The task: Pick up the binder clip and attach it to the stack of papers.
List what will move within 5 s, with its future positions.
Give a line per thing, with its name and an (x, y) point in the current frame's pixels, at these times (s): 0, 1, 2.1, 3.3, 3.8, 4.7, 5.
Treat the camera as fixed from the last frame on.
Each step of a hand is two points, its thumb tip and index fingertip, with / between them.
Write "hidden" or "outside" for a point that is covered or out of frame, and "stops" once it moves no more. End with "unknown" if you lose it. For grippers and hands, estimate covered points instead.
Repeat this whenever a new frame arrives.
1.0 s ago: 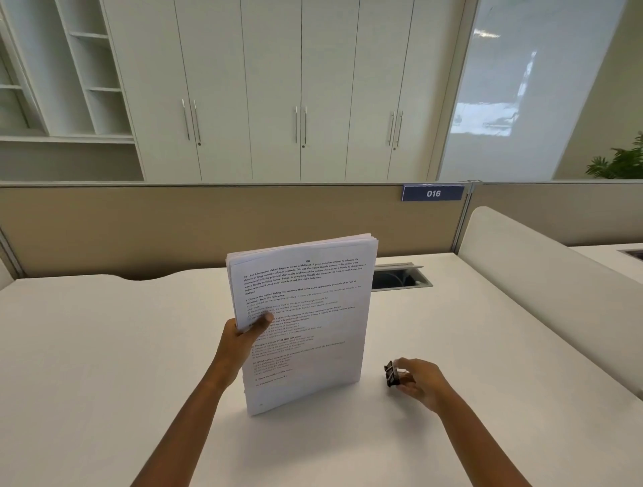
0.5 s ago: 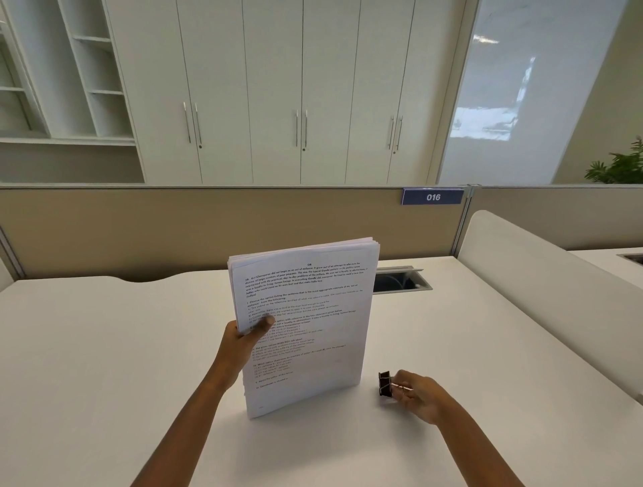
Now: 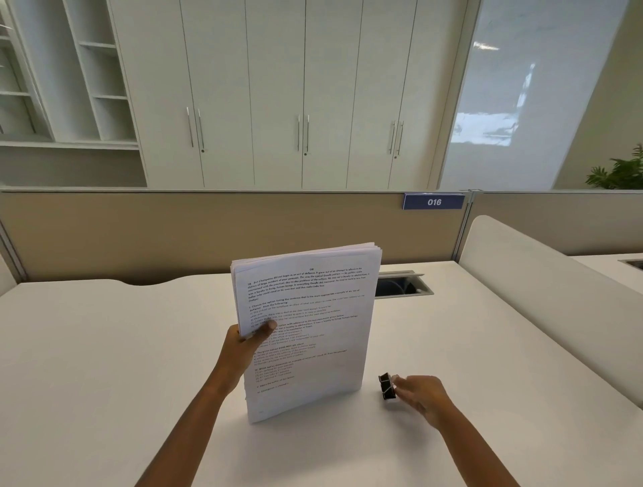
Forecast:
stack of printed papers: (307, 329) (311, 329) (321, 335) (302, 318) stops
black binder clip: (388, 387) (378, 263) (309, 478) hidden (320, 462) (329, 428) (338, 358)
left hand: (274, 323)/(276, 309) (279, 313)/(281, 309) (296, 311)/(294, 319) (278, 294)/(277, 300) (277, 294)/(276, 300) (274, 295)/(273, 299) (274, 292)/(271, 296)
right hand: (394, 384)/(400, 394) (390, 271)/(388, 258) (328, 387)/(319, 392) (301, 467)/(289, 472) (311, 449)/(325, 446) (339, 425)/(340, 428) (349, 357)/(350, 342)

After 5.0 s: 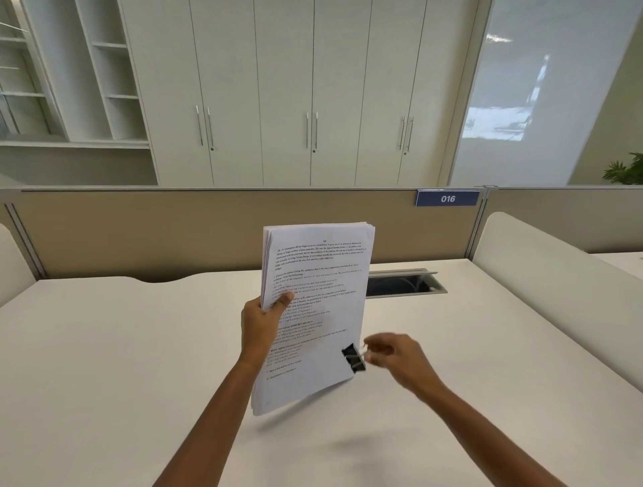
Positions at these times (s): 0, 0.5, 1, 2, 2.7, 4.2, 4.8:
stack of printed papers: (314, 314) (321, 315) (322, 316) (324, 311) (328, 318) (299, 342) (258, 312)
black binder clip: (355, 357) (353, 241) (328, 228) (330, 229) (311, 247) (240, 260) (228, 268)
left hand: (289, 290)/(286, 294) (294, 292)/(290, 294) (298, 293)/(296, 297) (292, 294)/(287, 298) (295, 298)/(291, 299) (266, 308)/(266, 307) (208, 340)/(212, 337)
right hand: (365, 356)/(365, 341) (372, 235)/(368, 219) (356, 215)/(340, 210) (351, 211)/(339, 206) (330, 222)/(316, 217) (360, 366)/(353, 357) (299, 332)/(298, 329)

